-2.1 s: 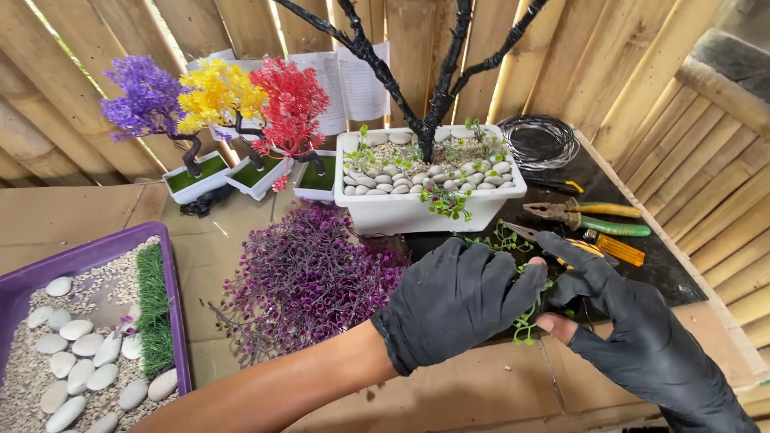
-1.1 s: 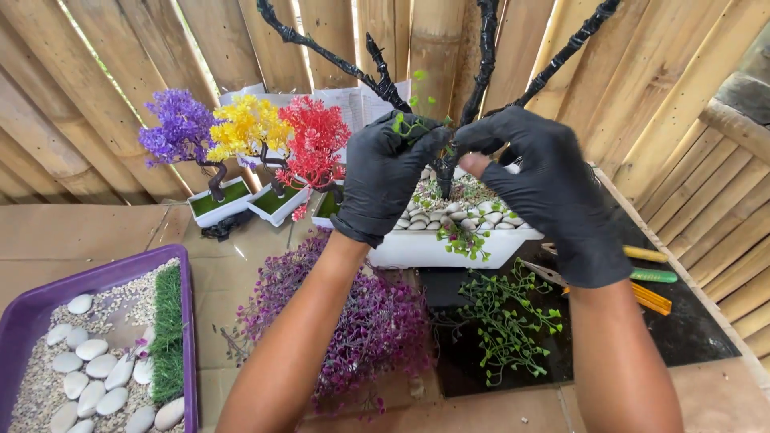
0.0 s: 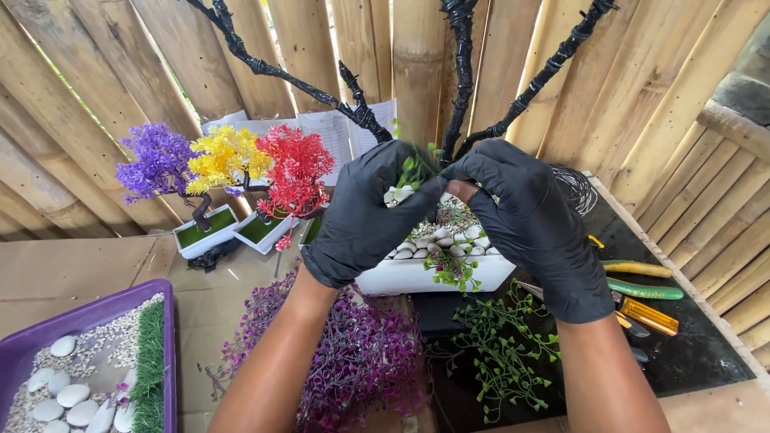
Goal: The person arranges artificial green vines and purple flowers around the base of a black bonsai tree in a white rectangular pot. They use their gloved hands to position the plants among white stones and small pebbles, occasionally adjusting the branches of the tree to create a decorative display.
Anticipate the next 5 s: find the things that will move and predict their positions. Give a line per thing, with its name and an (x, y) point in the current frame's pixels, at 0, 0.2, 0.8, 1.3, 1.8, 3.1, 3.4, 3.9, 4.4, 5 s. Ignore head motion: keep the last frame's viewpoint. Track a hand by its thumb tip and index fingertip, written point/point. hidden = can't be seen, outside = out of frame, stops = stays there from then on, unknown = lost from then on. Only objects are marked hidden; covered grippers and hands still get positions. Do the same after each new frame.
small green vine sprig: (417, 165) (423, 161) (422, 193) (415, 192) (421, 192) (434, 217) (440, 217) stops
left hand: (439, 177)/(430, 178) (448, 215)/(422, 103) (434, 194)/(429, 187) (421, 192)/(417, 187) (426, 188)/(420, 189) (401, 197)/(428, 191) (432, 201)/(427, 190) (443, 183)/(427, 194) (436, 185)/(429, 196) (436, 185)/(433, 191)
right hand: (450, 180)/(450, 182) (458, 177)/(456, 173) (441, 192)/(449, 195) (467, 188)/(458, 182) (465, 188)/(456, 181) (461, 192)/(454, 182) (460, 194)/(454, 183) (462, 195)/(454, 181) (464, 197)/(456, 184) (468, 192)/(458, 187)

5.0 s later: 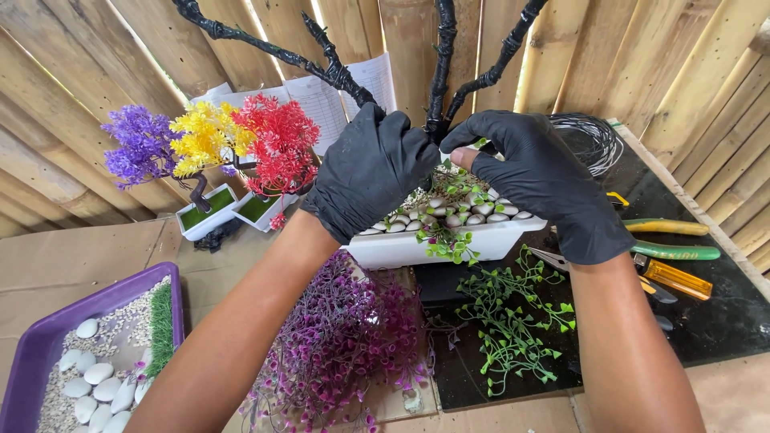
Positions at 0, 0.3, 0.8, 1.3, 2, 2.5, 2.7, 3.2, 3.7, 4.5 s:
white rectangular pot with black bonsai tree: (438, 210) (438, 210) (438, 210) (438, 210) (438, 210) (431, 207) (429, 211) (426, 220) (424, 226) (424, 226)
bunch of green artificial vines: (513, 319) (513, 319) (513, 319) (513, 319) (513, 319) (513, 319) (513, 319) (513, 319) (495, 350) outside
left hand: (424, 147)/(420, 155) (434, 154)/(419, 149) (434, 174)/(421, 155) (328, 179)/(358, 148) (353, 281)/(332, 274) (345, 234)/(326, 243) (339, 226)/(321, 239) (334, 202)/(324, 219) (324, 223)/(318, 238) (369, 303)/(361, 256)
right hand: (455, 153)/(445, 149) (451, 155)/(445, 149) (451, 155)/(450, 150) (517, 157)/(499, 144) (533, 149)/(526, 151) (515, 120)/(489, 144) (527, 142)/(501, 157) (532, 180)/(524, 190) (501, 369)/(493, 323) (557, 239)/(551, 201)

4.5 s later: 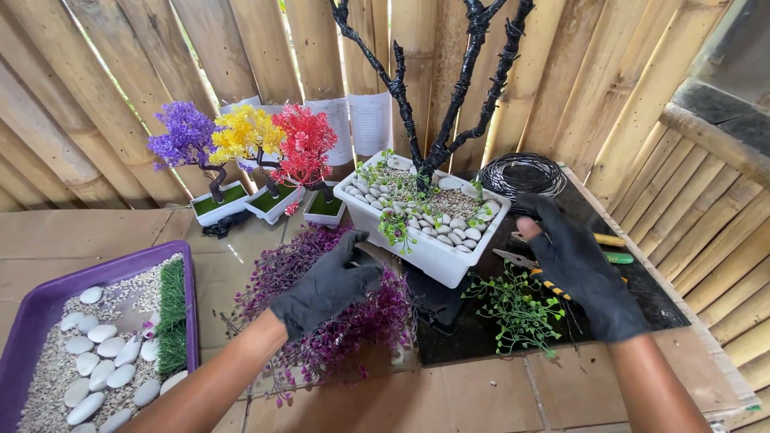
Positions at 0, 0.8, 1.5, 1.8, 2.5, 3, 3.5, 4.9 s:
white rectangular pot with black bonsai tree: (421, 214) (413, 225) (434, 221) (437, 217) (434, 221) (435, 221) (419, 209) (416, 209)
left hand: (377, 270)/(370, 237) (378, 262)/(354, 201) (376, 242)/(391, 220) (380, 234)/(391, 206) (382, 312)/(386, 288) (403, 274)/(400, 245) (386, 255)/(390, 239) (368, 240)/(372, 237)
right hand: (519, 224)/(515, 198) (468, 240)/(482, 218) (474, 272)/(490, 236) (468, 269)/(491, 236) (463, 272)/(482, 240) (458, 266)/(497, 235) (428, 254)/(470, 231) (479, 176)/(485, 172)

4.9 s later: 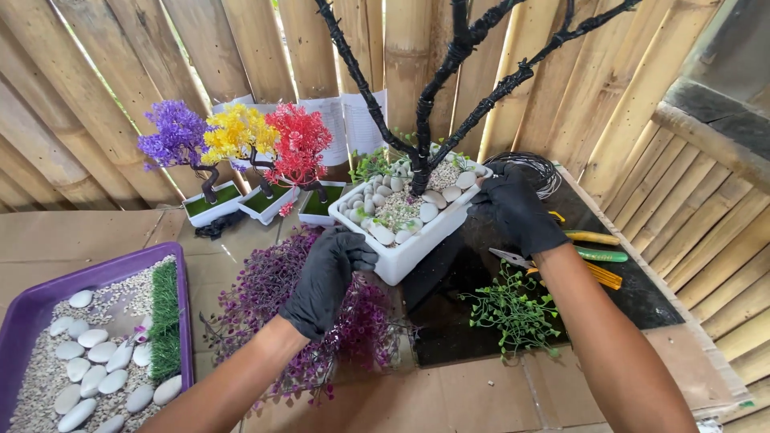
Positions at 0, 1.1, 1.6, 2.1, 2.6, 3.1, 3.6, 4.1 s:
bunch of green artificial vines: (514, 309) (514, 309) (514, 309) (479, 293) (473, 294) (457, 286) (470, 301) (470, 301)
green vine sprig with round leaves: hidden hidden hidden hidden hidden (445, 259) (429, 230) (428, 257)
left hand: (362, 240)/(367, 236) (341, 209)/(338, 219) (337, 210)/(322, 199) (431, 288)/(418, 281) (462, 264)/(457, 246) (425, 245)/(421, 247) (390, 234)/(388, 258) (392, 244)/(388, 262)
right hand: (475, 176)/(481, 171) (481, 204)/(488, 198) (491, 264)/(498, 244) (464, 268)/(465, 249) (463, 259)/(460, 251) (475, 264)/(477, 263) (487, 276)/(489, 265) (454, 271)/(455, 258)

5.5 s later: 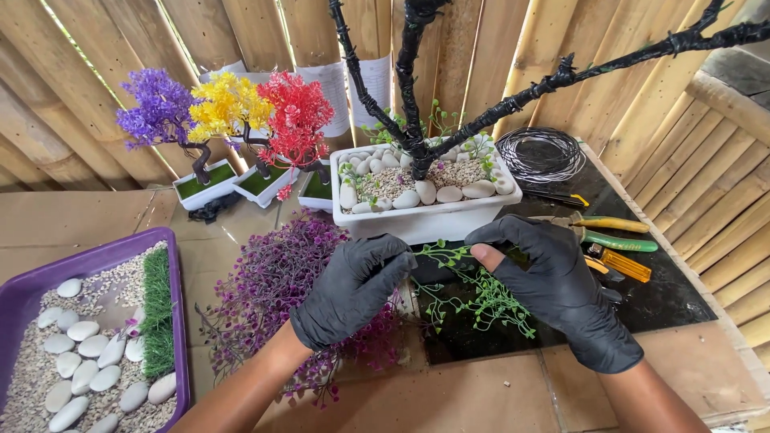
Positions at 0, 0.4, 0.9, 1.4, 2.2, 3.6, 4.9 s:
green vine sprig with round leaves: (448, 255) (448, 261) (412, 207) (449, 150) (452, 195) (455, 170) (438, 191)
left hand: (410, 255)/(414, 263) (416, 257)/(417, 247) (414, 210)/(421, 193) (435, 168)/(437, 152) (430, 186)/(435, 176) (425, 163)/(426, 138) (372, 96)/(338, 124)
right hand: (469, 247)/(473, 228) (484, 252)/(471, 229) (469, 232)/(480, 165) (442, 160)/(451, 157) (439, 181)/(428, 170) (428, 168)/(435, 146) (416, 174)/(423, 170)

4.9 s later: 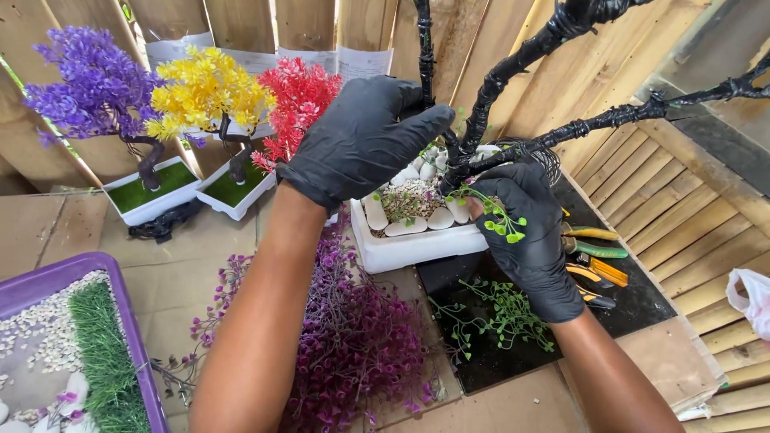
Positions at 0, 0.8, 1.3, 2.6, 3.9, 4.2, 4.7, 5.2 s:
green vine sprig with round leaves: (494, 214) (468, 241) (460, 237) (469, 231) (480, 242) stops
left hand: (450, 107)/(398, 136) (441, 108)/(408, 134) (443, 108)/(405, 134) (446, 104)/(418, 126) (445, 107)/(420, 121) (441, 108)/(417, 115) (445, 107)/(424, 113) (441, 107)/(418, 117)
right hand: (468, 194)/(473, 190) (466, 199)/(462, 194) (470, 194)/(473, 187) (477, 185)/(484, 187) (490, 192)/(475, 188) (490, 183)/(486, 188) (504, 191)/(480, 191) (482, 186)/(465, 188)

